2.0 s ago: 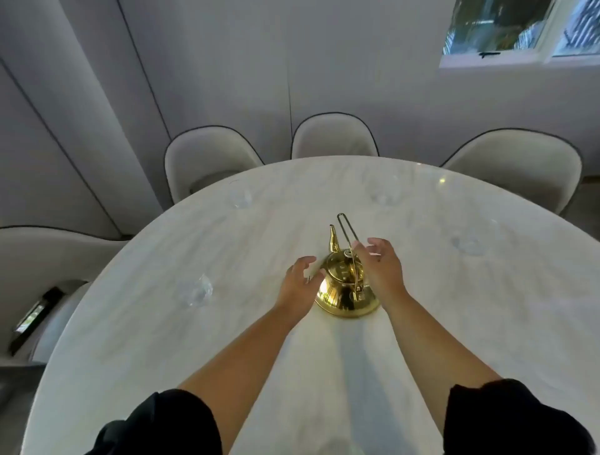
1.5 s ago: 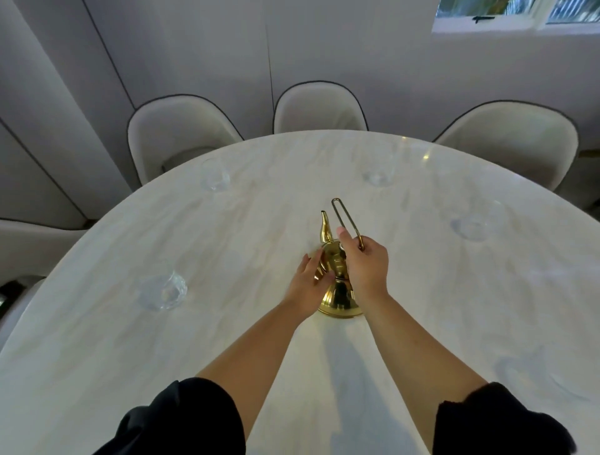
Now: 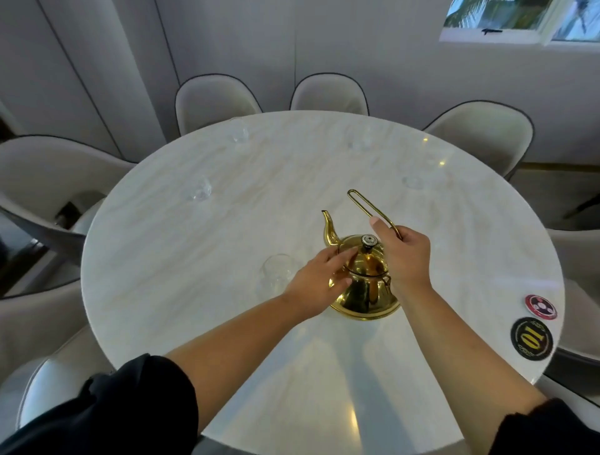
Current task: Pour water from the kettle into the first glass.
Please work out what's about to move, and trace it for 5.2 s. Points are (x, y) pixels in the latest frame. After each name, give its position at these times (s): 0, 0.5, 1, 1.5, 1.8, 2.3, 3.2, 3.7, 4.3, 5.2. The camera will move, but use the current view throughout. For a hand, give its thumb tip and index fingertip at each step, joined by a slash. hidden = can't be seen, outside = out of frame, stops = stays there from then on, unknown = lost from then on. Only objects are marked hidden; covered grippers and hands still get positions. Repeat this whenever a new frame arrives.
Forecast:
golden kettle: (364, 277) (353, 307) (348, 316) (340, 313) (339, 311) (342, 311) (344, 310) (344, 312) (344, 313) (343, 322)
left hand: (352, 277)/(355, 244) (340, 315)/(344, 277) (332, 326)/(335, 286) (325, 321)/(328, 281) (323, 318)/(326, 280) (325, 316)/(327, 279) (325, 313)/(328, 278) (325, 315)/(328, 280) (324, 315)/(327, 279) (333, 329)/(337, 292)
right hand: (373, 216)/(391, 248) (351, 242)/(374, 279) (328, 244)/(357, 273) (315, 239)/(344, 263) (311, 237)/(340, 260) (308, 236)/(333, 258) (304, 236)/(331, 255) (303, 237)/(329, 256) (302, 238)/(330, 256) (337, 257)/(368, 288)

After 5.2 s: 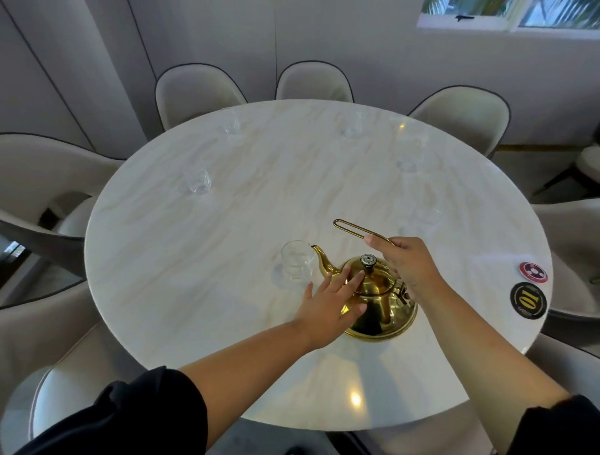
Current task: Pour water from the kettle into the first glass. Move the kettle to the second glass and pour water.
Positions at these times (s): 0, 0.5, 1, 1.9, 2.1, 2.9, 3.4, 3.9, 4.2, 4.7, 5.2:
golden kettle: (373, 296) (401, 314) (545, 388) outside outside (584, 232) (552, 214) (540, 209) (537, 208) (529, 208) (532, 206)
left hand: (364, 304)/(363, 270) (402, 315)/(393, 279) (545, 382)/(506, 332) outside/(584, 289) outside/(582, 264) (574, 233)/(545, 216) (545, 215)/(517, 199) (530, 208)/(504, 194) (527, 206)/(502, 193) stops
right hand: (365, 235)/(399, 261) (417, 251)/(452, 292) (560, 310)/outside outside outside (572, 187)/(599, 201) (524, 168)/(555, 179) (503, 165)/(531, 171) (497, 166)/(519, 172) (494, 166)/(485, 176) (492, 168)/(493, 180)

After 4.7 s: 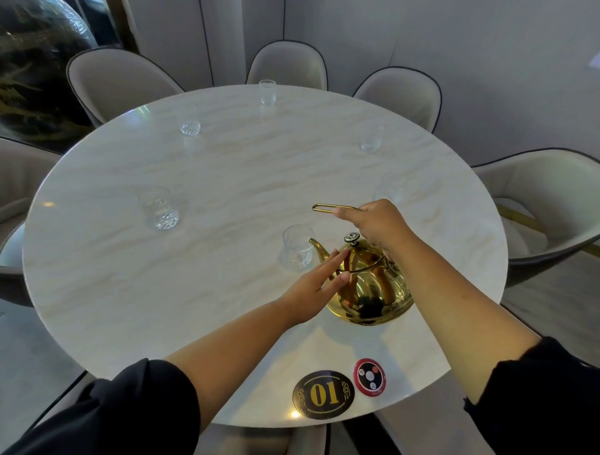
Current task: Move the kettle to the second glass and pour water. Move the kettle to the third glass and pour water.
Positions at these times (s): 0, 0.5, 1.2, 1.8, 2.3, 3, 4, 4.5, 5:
golden kettle: (367, 282) (367, 281) (370, 281) (371, 279) (370, 281) (361, 297) outside outside outside
left hand: (349, 271)/(349, 245) (349, 270)/(350, 245) (350, 269)/(352, 246) (350, 267)/(351, 244) (350, 268)/(353, 246) (355, 287)/(356, 264) outside/(553, 418) outside outside
right hand: (333, 204)/(352, 220) (329, 205)/(350, 227) (331, 205)/(350, 223) (330, 204)/(350, 220) (335, 204)/(352, 227) (365, 238)/(382, 275) outside outside outside

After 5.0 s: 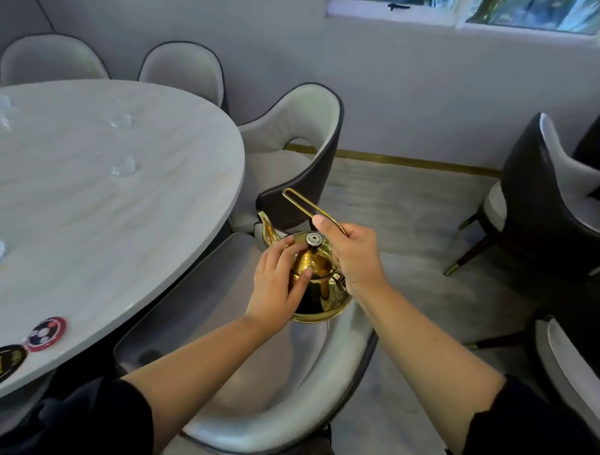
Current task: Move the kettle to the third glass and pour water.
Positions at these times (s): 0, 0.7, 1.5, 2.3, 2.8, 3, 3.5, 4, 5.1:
golden kettle: (312, 277) (366, 186) (346, 138) (267, 101) (222, 98) (204, 99) (179, 106) (170, 104) (167, 102)
left hand: (310, 267)/(306, 244) (360, 183)/(348, 169) (339, 139)/(324, 131) (260, 104)/(244, 99) (213, 102)/(197, 98) (195, 104)/(179, 100) (174, 113)/(152, 108) (166, 110)/(144, 106) (161, 106)/(140, 104)
right hand: (316, 217)/(330, 248) (363, 138)/(385, 155) (333, 106)/(354, 112) (244, 70)/(262, 75) (190, 66)/(214, 69) (169, 69)/(194, 70) (136, 78)/(157, 78) (122, 78)/(143, 79) (112, 80)/(126, 86)

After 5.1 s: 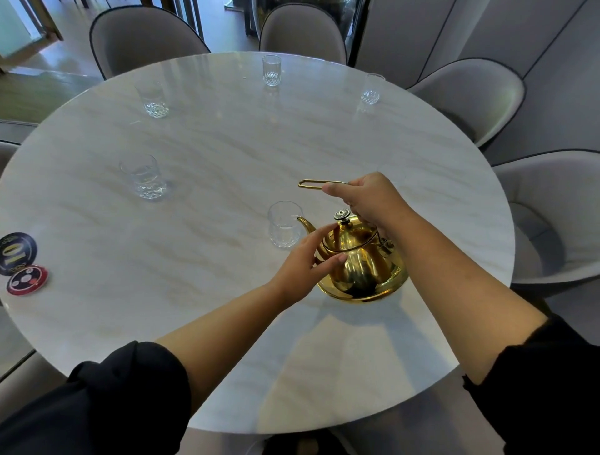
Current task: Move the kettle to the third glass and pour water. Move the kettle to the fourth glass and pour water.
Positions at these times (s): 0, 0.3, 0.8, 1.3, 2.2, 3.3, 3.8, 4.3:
golden kettle: (359, 258) (359, 257) (357, 255) (358, 252) (360, 251) (355, 266) (383, 307) outside
left hand: (344, 252)/(339, 222) (345, 253)/(338, 223) (342, 250)/(337, 221) (341, 246)/(335, 217) (344, 246)/(337, 217) (345, 267)/(343, 232) (374, 298)/(374, 266) (467, 441)/(462, 388)
right hand: (322, 181)/(337, 197) (321, 181)/(337, 198) (315, 179)/(338, 196) (312, 177)/(337, 189) (313, 178)/(333, 197) (347, 199)/(374, 228) (401, 249)/(425, 295) (520, 402)/outside

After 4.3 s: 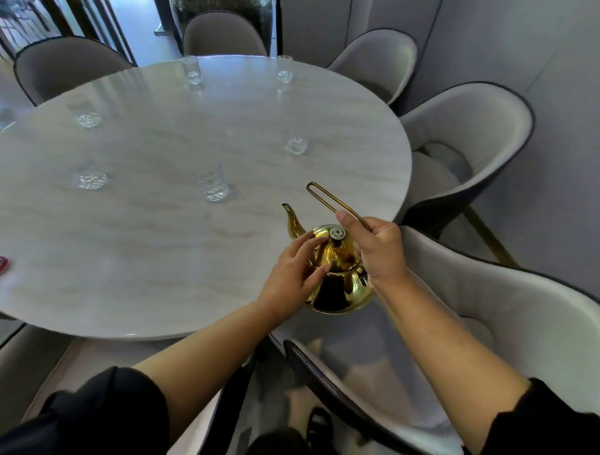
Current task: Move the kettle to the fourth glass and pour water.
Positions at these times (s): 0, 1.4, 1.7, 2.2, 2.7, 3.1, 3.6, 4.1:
golden kettle: (335, 269) outside outside outside outside outside (542, 123) (461, 100)
left hand: (330, 262)/(327, 234) outside outside outside outside outside (529, 125)/(511, 113) (450, 102)/(432, 96)

